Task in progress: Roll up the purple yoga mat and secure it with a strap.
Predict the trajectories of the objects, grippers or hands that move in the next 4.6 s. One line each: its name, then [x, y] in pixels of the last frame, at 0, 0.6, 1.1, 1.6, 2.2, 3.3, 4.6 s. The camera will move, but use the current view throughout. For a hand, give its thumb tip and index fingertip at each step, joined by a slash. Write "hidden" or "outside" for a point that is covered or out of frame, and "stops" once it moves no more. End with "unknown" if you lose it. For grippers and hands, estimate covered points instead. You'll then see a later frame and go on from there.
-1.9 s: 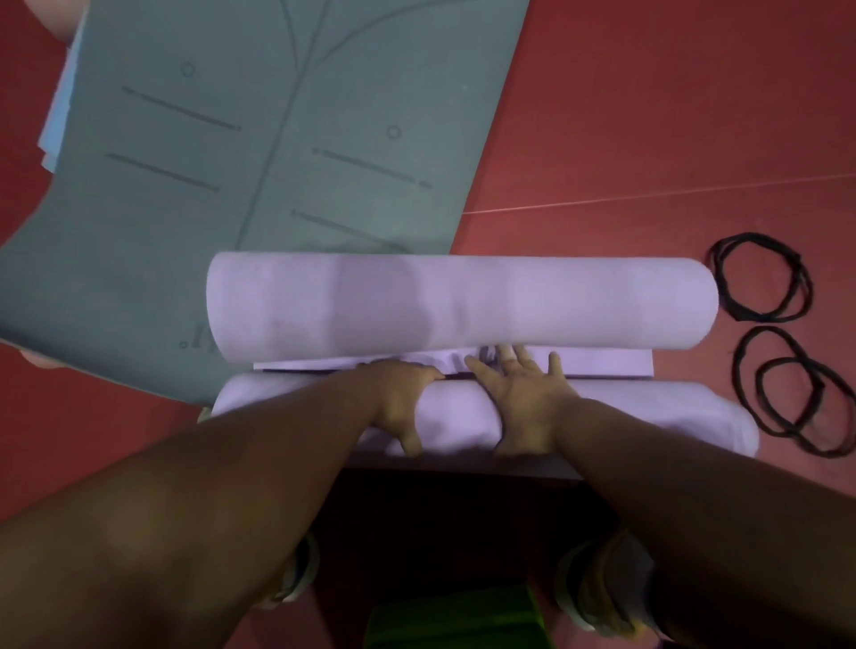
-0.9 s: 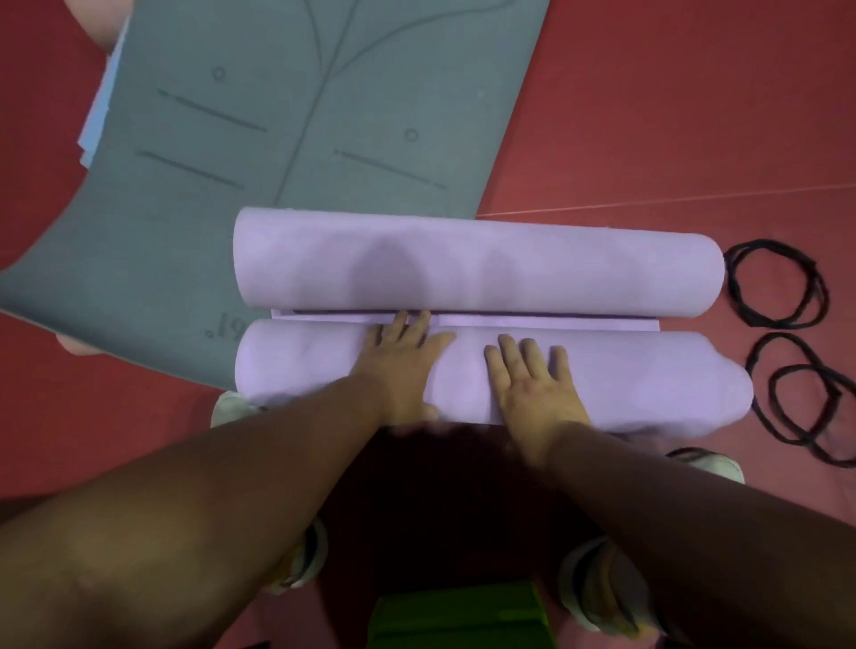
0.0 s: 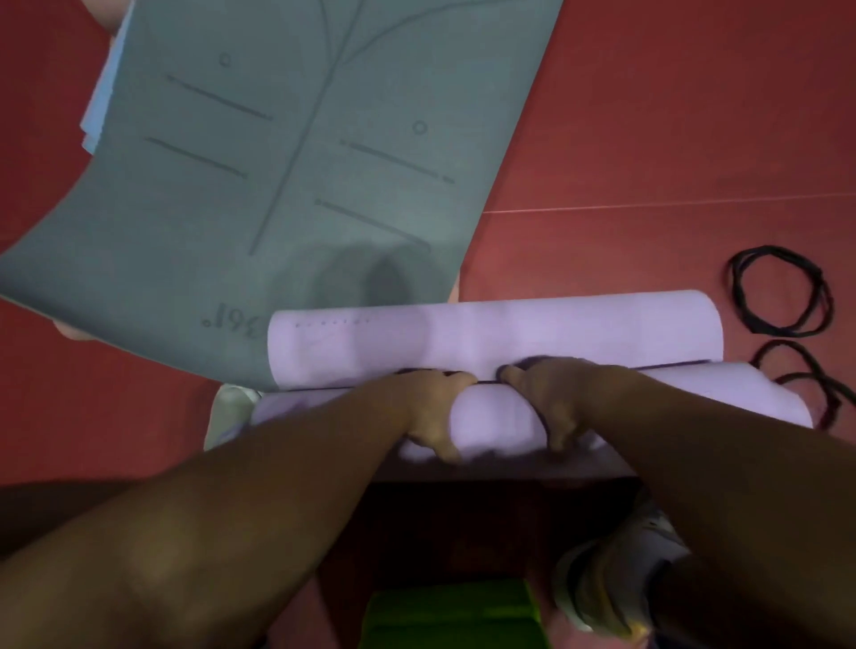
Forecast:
purple yoga mat: [502, 395] [507, 379] [497, 376] [509, 408] [510, 399] stops
left hand: [462, 464]/[474, 384] [462, 418]/[460, 376] [432, 440]/[459, 369] [445, 461]/[472, 398] [463, 392]/[463, 328] [472, 441]/[477, 359] [483, 459]/[483, 373]
right hand: [563, 455]/[502, 372] [550, 406]/[520, 342] [528, 459]/[527, 358] [553, 465]/[510, 384] [556, 462]/[511, 376] [528, 455]/[516, 366] [530, 449]/[510, 351]

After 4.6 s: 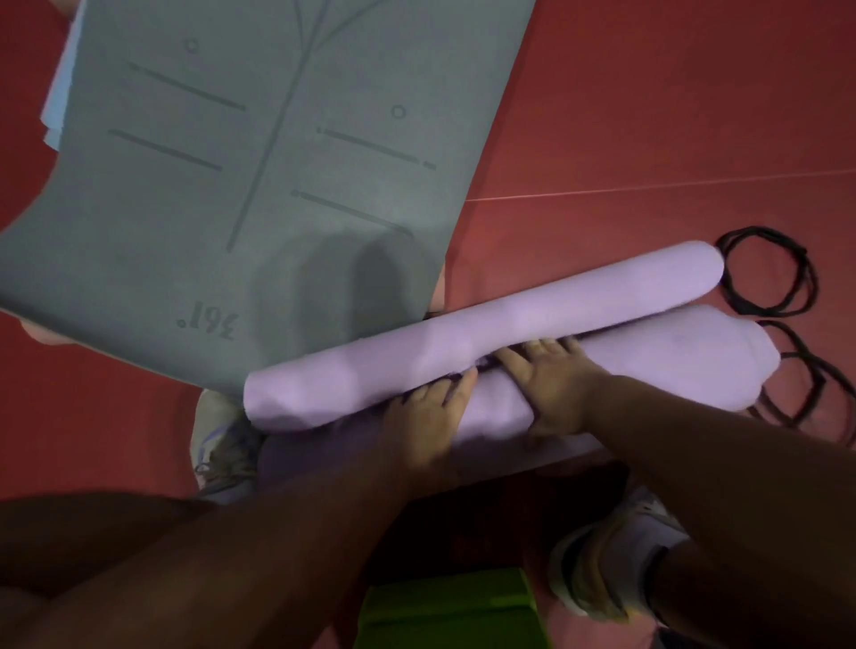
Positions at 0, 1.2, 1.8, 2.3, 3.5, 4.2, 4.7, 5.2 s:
purple yoga mat: [502, 391] [512, 406] [515, 382] [512, 374] [643, 191] outside outside outside
left hand: [473, 450]/[471, 364] [479, 457]/[487, 368] [471, 392]/[460, 311] [475, 436]/[457, 332] [541, 391]/[482, 298] [736, 119]/[574, 27] [814, 155]/outside [677, 90]/outside
right hand: [520, 439]/[498, 341] [525, 440]/[507, 356] [528, 433]/[506, 334] [522, 410]/[512, 334] [608, 225]/[659, 212] [657, 214]/[854, 55] [755, 166]/outside [681, 143]/outside

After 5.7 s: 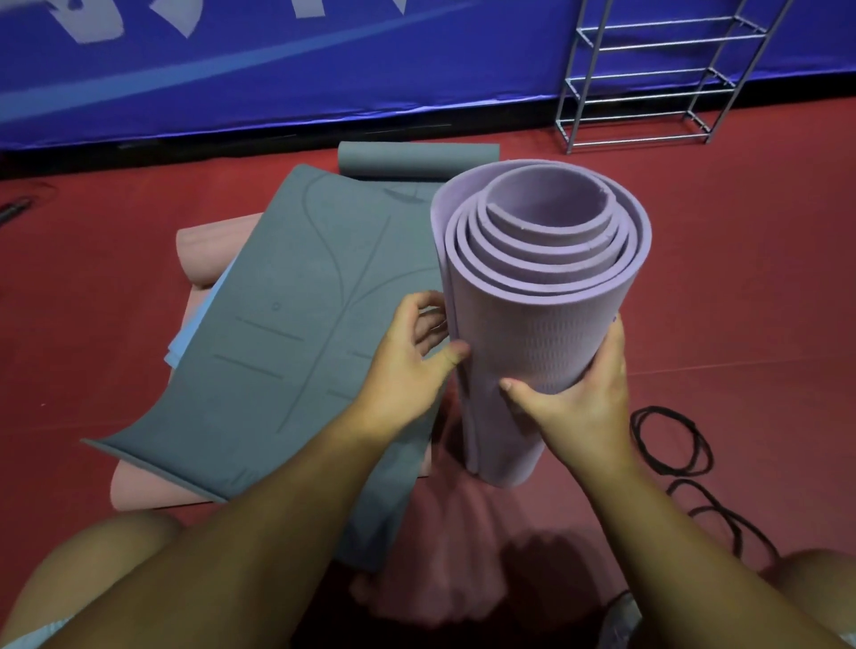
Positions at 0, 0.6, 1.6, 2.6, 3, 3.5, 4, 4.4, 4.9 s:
purple yoga mat: [532, 325] [543, 310] [503, 316] [533, 310] [539, 306] [535, 315] [529, 313] [549, 275] [656, 278]
left hand: [458, 347]/[448, 306] [448, 316]/[466, 324] [424, 352]/[425, 356] [545, 317]/[523, 221] [537, 316]/[510, 232] [453, 277]/[487, 232] [450, 214]/[448, 242] [472, 210]/[460, 234] [641, 299]/[585, 216]
right hand: [501, 382]/[594, 301] [498, 352]/[622, 296] [473, 371]/[580, 293] [492, 367]/[610, 302] [527, 317]/[648, 233] [529, 334]/[573, 225] [511, 292]/[589, 248] [537, 243]/[627, 209] [651, 274]/[735, 228]

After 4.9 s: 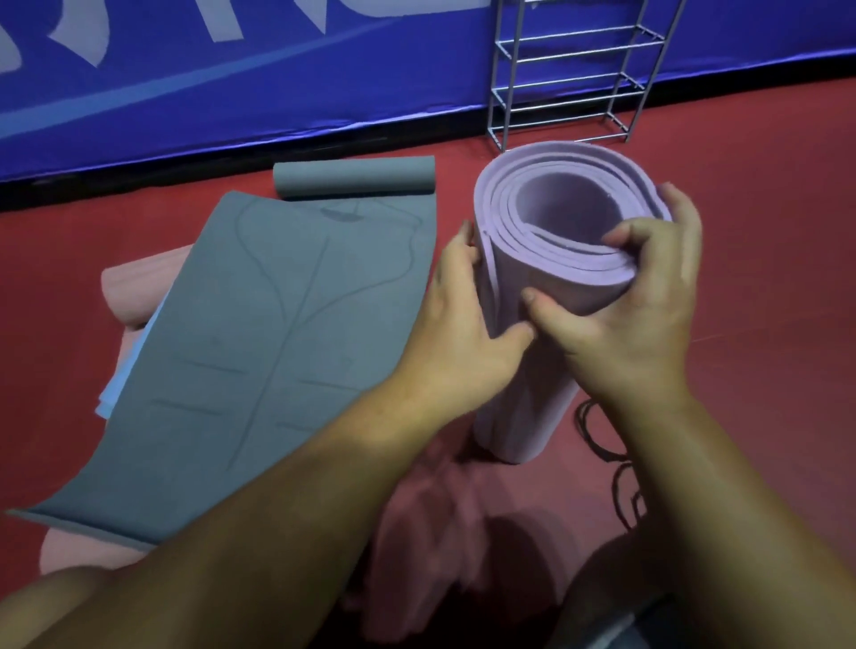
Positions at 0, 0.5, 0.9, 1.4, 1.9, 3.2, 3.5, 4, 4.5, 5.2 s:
purple yoga mat: [542, 297] [624, 284] [652, 272] [660, 308] [649, 349] [521, 329] [477, 366] [481, 392] [480, 415] [492, 412]
black elastic loop strap: [674, 515] [674, 515] [674, 515] [674, 515] [687, 518] [640, 231] [503, 234] [483, 296] [528, 269] [525, 259]
left hand: [530, 318]/[478, 242] [606, 302]/[625, 223] [680, 297]/[697, 234] [749, 338]/[746, 276] [765, 387]/[775, 331] [563, 356]/[522, 271] [549, 384]/[473, 304] [549, 409]/[444, 285] [477, 324]/[471, 233] [427, 301]/[487, 219]
right hand: [536, 294]/[601, 247] [603, 289]/[663, 262] [685, 280]/[731, 266] [640, 430]/[632, 427] [636, 488]/[634, 479] [672, 266]/[634, 201] [518, 266]/[477, 241] [466, 323]/[492, 274] [466, 316]/[470, 243] [454, 341]/[466, 211]

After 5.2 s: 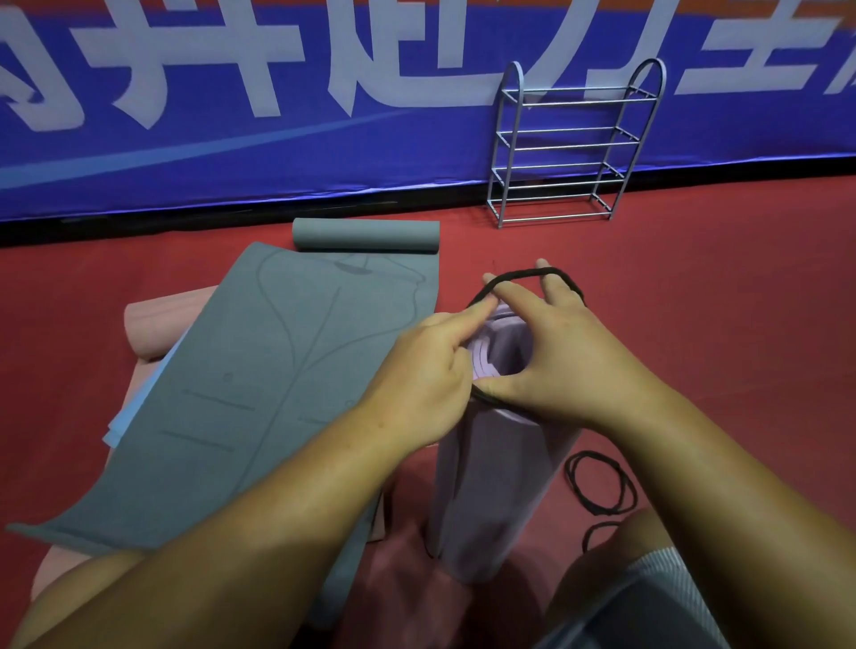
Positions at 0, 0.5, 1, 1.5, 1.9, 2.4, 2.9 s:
purple yoga mat: [498, 442] [508, 436] [508, 436] [510, 439] [500, 439] [500, 436] [478, 438]
black elastic loop strap: [526, 328] [524, 346] [519, 360] [526, 418] [519, 402] [516, 399] [483, 411]
left hand: [448, 353]/[496, 294] [452, 362]/[463, 347] [453, 372]/[466, 372] [484, 477]/[483, 368] [453, 447]/[474, 368] [446, 448]/[468, 364] [406, 446]/[453, 376]
right hand: [472, 384]/[481, 288] [531, 381]/[531, 302] [531, 354]/[547, 324] [573, 336]/[571, 340] [577, 370]/[551, 349] [557, 393]/[543, 340] [552, 429]/[508, 332]

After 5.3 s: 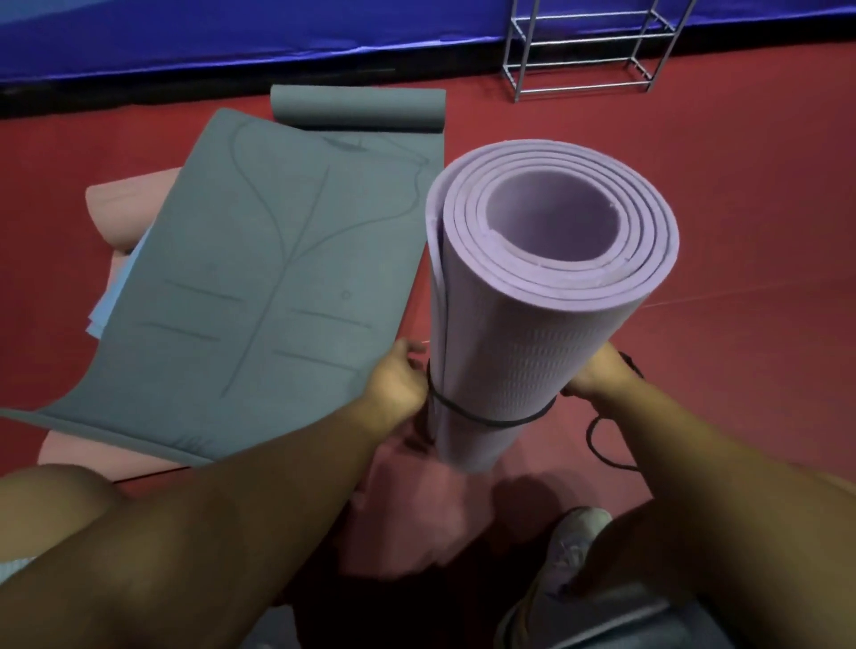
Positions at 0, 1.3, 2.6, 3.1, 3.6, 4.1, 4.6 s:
purple yoga mat: [522, 314] [464, 238] outside outside outside outside outside
black elastic loop strap: [492, 420] [465, 342] outside outside outside outside outside
left hand: [422, 370]/[427, 362] [432, 350]/[419, 286] outside outside outside outside outside
right hand: [561, 367]/[556, 374] [497, 343]/[491, 261] outside outside outside outside outside

